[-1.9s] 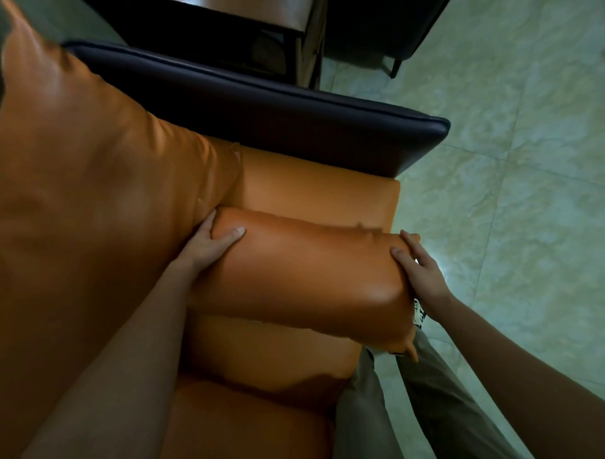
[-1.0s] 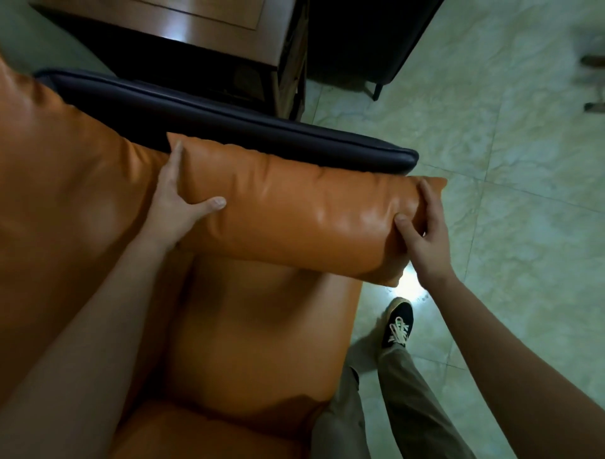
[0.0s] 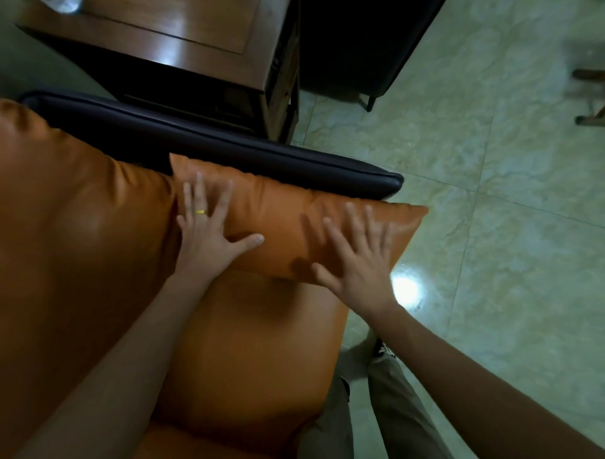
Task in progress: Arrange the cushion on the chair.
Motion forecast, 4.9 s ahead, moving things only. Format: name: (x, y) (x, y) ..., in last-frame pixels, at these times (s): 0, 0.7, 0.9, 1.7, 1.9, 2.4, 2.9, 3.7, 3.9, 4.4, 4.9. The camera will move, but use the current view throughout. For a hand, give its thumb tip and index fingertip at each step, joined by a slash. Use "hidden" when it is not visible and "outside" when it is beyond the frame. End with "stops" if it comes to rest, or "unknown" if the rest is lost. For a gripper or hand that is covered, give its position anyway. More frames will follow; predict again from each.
small orange leather cushion: (291, 227) (292, 226) (281, 215) stops
large orange cushion with white zipper: (76, 265) (76, 265) (76, 265) outside (8, 346) outside (3, 347) (54, 316) (50, 328) (28, 408) (28, 408)
left hand: (262, 236)/(227, 180) (256, 226)/(233, 182) (191, 269)/(155, 235) outside outside outside outside outside outside outside outside
right hand: (314, 262)/(329, 216) (295, 247)/(303, 205) (241, 246)/(234, 205) outside outside outside (3, 308)/outside (10, 207)/outside (25, 229)/outside outside outside

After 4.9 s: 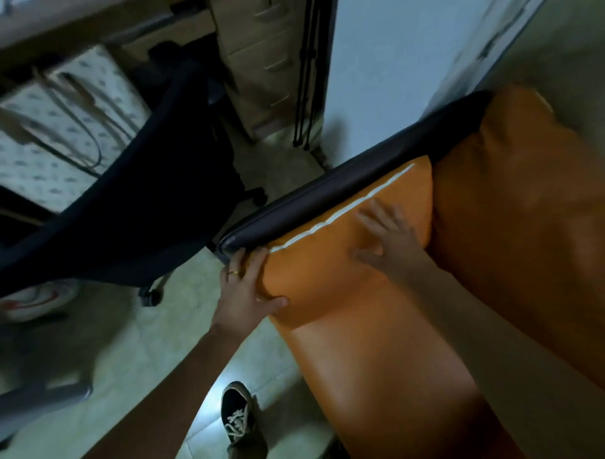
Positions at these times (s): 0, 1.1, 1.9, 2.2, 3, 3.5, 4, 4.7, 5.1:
left hand: (287, 301)/(264, 248) (328, 274)/(302, 239) (301, 281)/(275, 251) (337, 299)/(334, 263) (377, 317)/(390, 291) (520, 436)/(540, 429) outside outside outside
right hand: (352, 252)/(355, 212) (370, 222)/(375, 193) (392, 204)/(401, 183) (387, 224)/(412, 211) (465, 264)/(482, 251) outside outside outside outside

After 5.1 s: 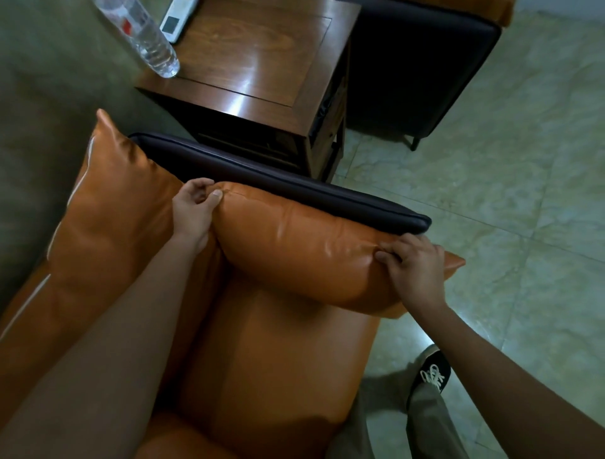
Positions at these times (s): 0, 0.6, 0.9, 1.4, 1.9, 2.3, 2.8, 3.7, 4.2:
left hand: (219, 192)/(215, 182) (331, 271)/(319, 218) (307, 262)/(297, 211) (292, 247)/(274, 204) (259, 214)/(239, 190) (305, 234)/(308, 213) (275, 236)/(233, 218) (301, 325)/(265, 311) (349, 432)/(310, 429)
right hand: (381, 253)/(383, 249) (386, 268)/(406, 241) (378, 281)/(382, 242) (369, 274)/(379, 240) (363, 278)/(373, 241) (341, 263)/(336, 234) (397, 277)/(448, 255) (363, 353)/(362, 318) (369, 387)/(355, 352)

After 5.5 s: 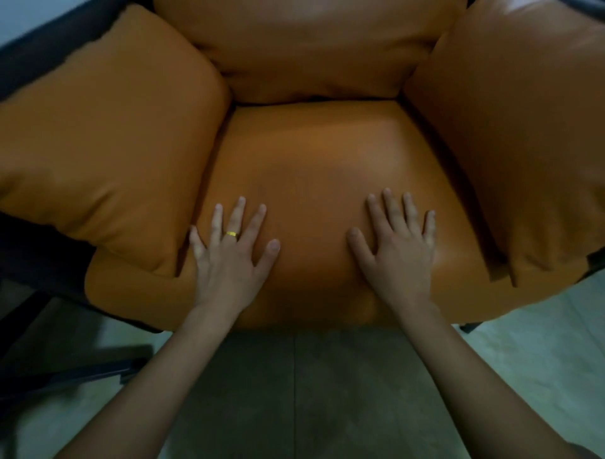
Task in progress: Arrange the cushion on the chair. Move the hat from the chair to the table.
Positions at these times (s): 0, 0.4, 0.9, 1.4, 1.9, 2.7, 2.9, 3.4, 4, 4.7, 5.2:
left hand: (275, 238)/(258, 205) (266, 246)/(253, 214) (254, 246)/(250, 216) (247, 243)/(246, 213) (245, 245)/(244, 217) unknown
right hand: (355, 229)/(375, 196) (359, 232)/(373, 202) (367, 237)/(369, 210) (417, 231)/(415, 205) (415, 227)/(409, 201) unknown

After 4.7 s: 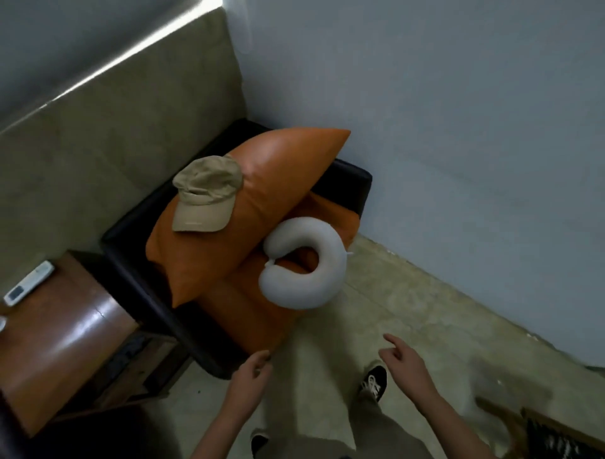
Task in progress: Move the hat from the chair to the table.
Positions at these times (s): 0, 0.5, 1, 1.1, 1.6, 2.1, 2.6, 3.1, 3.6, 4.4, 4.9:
khaki baseball cap: (206, 192) (206, 192) (207, 192) (208, 196) (215, 206) (165, 219) (52, 260) (18, 291) (8, 294) (19, 290) (26, 295)
left hand: (271, 366)/(269, 354) (261, 278)/(255, 263) (174, 182)/(161, 172) (178, 184)/(161, 172) (194, 187)/(174, 190) (130, 201)/(98, 191) outside outside outside outside outside
right hand: (383, 352)/(382, 336) (318, 243)/(311, 233) (231, 173)/(226, 162) (228, 172)/(228, 159) (224, 184)/(224, 160) (178, 175)/(178, 164) (51, 211)/(43, 187) (20, 217)/(18, 223) outside outside outside

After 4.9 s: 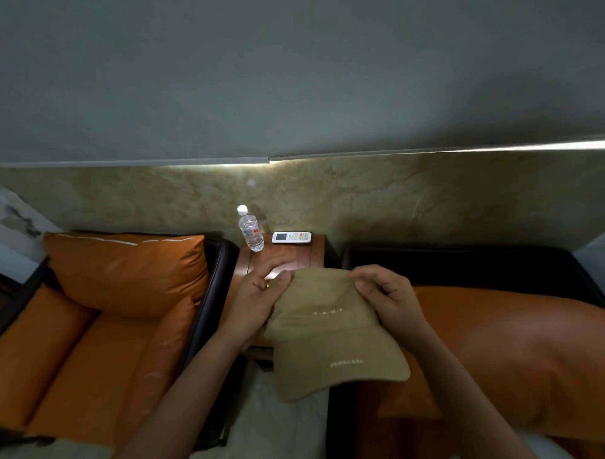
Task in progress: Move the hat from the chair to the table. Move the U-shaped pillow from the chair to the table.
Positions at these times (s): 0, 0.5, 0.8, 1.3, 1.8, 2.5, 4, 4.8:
khaki baseball cap: (333, 329) (287, 310) (254, 277) (244, 260) (246, 258) (246, 254) (265, 271) (265, 271)
left hand: (291, 272)/(294, 258) (266, 290)/(268, 266) (241, 267)/(243, 256) (232, 256)/(234, 248) (251, 270)/(233, 256) (248, 266)/(236, 252) outside outside
right hand: (358, 282)/(347, 274) (311, 291)/(304, 287) (289, 267)/(287, 268) (267, 248)/(266, 245) (254, 268)/(277, 251) (257, 264)/(278, 249) outside outside

